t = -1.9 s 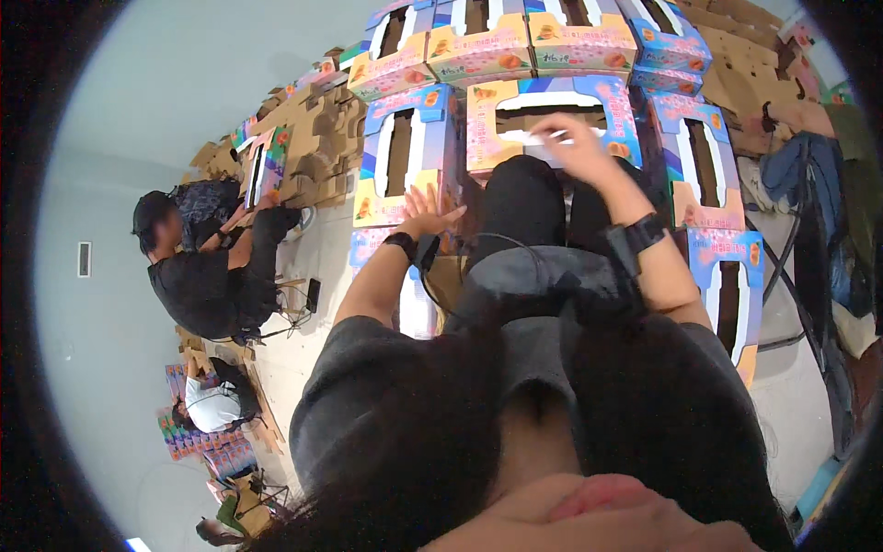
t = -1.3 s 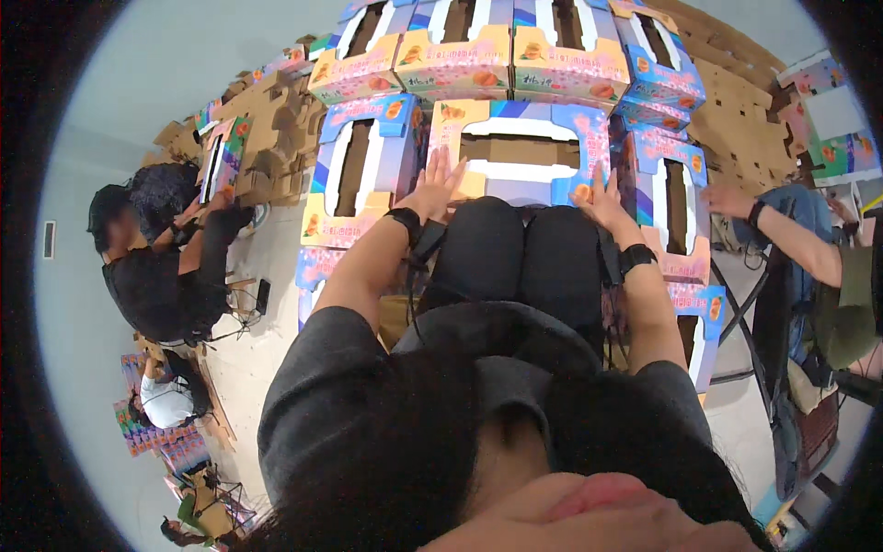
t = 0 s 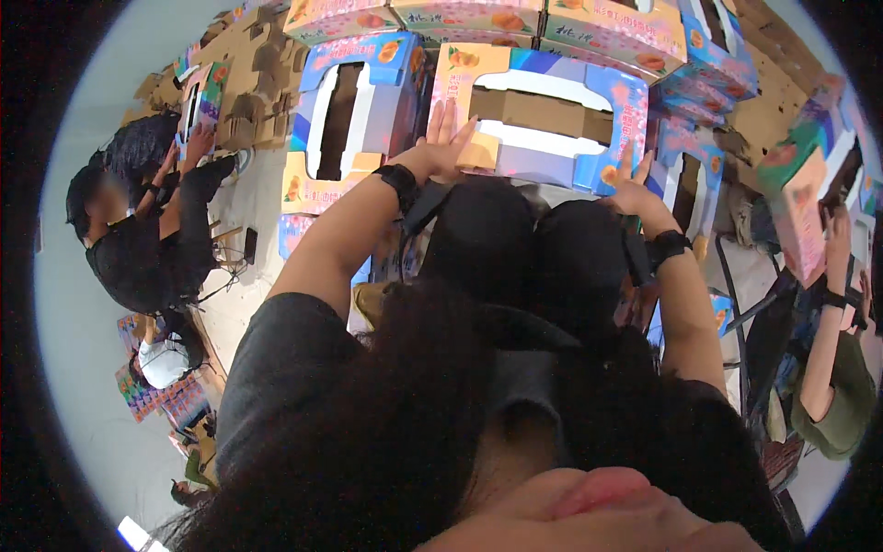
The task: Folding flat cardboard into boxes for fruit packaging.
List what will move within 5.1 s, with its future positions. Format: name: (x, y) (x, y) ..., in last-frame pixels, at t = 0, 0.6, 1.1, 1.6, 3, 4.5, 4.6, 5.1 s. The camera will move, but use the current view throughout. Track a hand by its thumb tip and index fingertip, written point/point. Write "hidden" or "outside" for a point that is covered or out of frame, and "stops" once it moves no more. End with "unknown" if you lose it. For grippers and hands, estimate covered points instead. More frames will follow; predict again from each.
colorful peach-print cardboard box: (614, 25) (614, 25) (614, 25) outside (817, 135) (572, 452) (580, 427) (633, 346)
left hand: (454, 174)/(470, 116) (465, 152)/(437, 105) (452, 133)/(418, 102) (454, 141)/(423, 107) (449, 131)/(424, 104) (437, 233)/(442, 197) (420, 237)/(427, 206) (309, 182)/(399, 137)
right hand: (596, 203)/(612, 165) (626, 170)/(641, 163) (663, 121)/(646, 117) (632, 28)/(679, 30) (806, 163)/(832, 172) (698, 346)/(728, 294) (711, 327)/(719, 290) (732, 274)/(719, 248)

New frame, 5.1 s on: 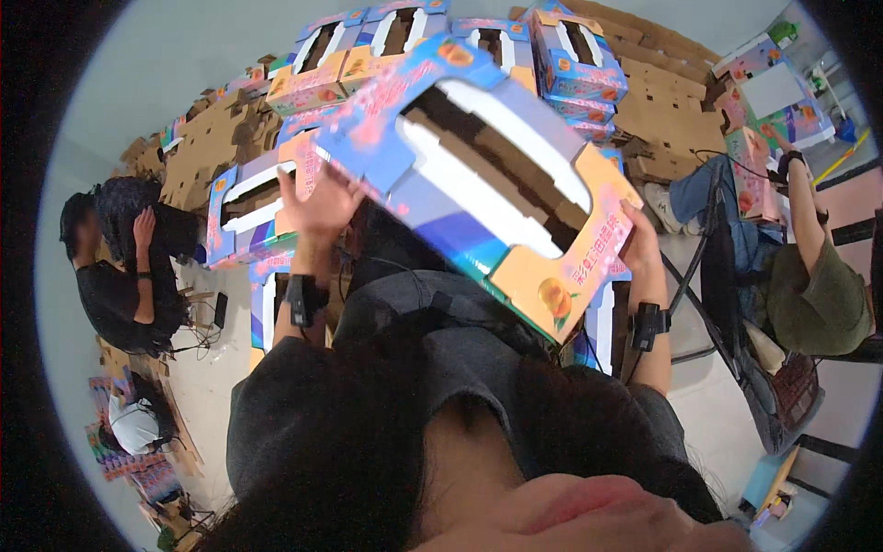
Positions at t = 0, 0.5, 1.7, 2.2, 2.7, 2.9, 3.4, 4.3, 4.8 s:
colorful peach-print cardboard box: (480, 179) (624, 131) (607, 179) (603, 183) (603, 188) (604, 185) (602, 185) (607, 213) (607, 213)
left hand: (283, 170)/(341, 144) (601, 169)/(557, 145) (595, 203)/(568, 195) (602, 216)/(559, 218) (605, 221)/(561, 226) (603, 220)/(563, 223) (603, 222)/(566, 230) (421, 98)/(414, 103) (412, 85)/(385, 81)
right hand: (627, 203)/(611, 195) (698, 206)/(688, 195) (649, 236)/(649, 242) (637, 243)/(641, 250) (637, 243)/(649, 259) (635, 242)/(647, 257) (636, 241)/(643, 254) (447, 100)/(454, 88) (406, 87)/(401, 55)

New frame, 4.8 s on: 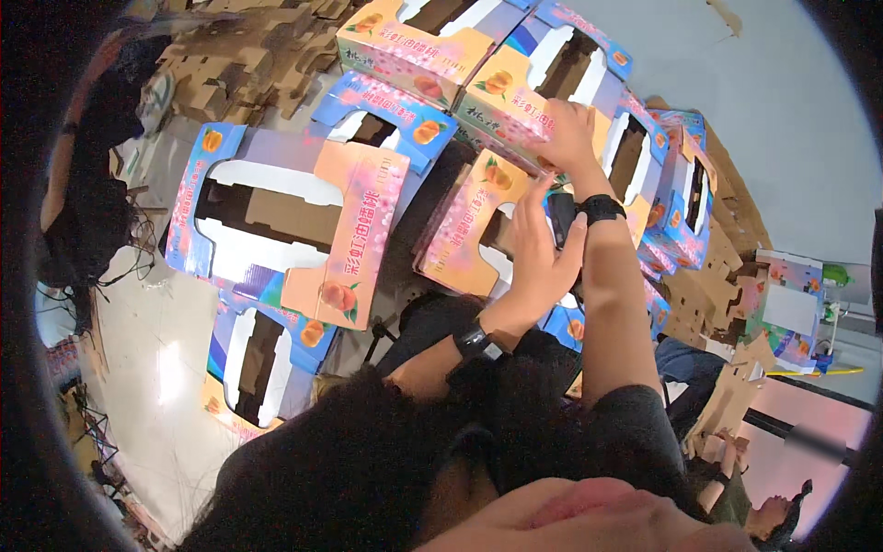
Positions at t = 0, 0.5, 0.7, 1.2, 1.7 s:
colorful peach-print cardboard box: (555, 83) (681, 205) (731, 350) (698, 503) (699, 445)
left hand: (579, 219)/(552, 179) (567, 212)/(523, 164) (626, 294)/(617, 214) (636, 413)/(646, 366) (616, 428)/(637, 388)
right hand: (532, 144)/(554, 100) (631, 273)/(668, 238) (640, 375)/(670, 359) (646, 455)/(679, 452) (695, 445)/(683, 417)

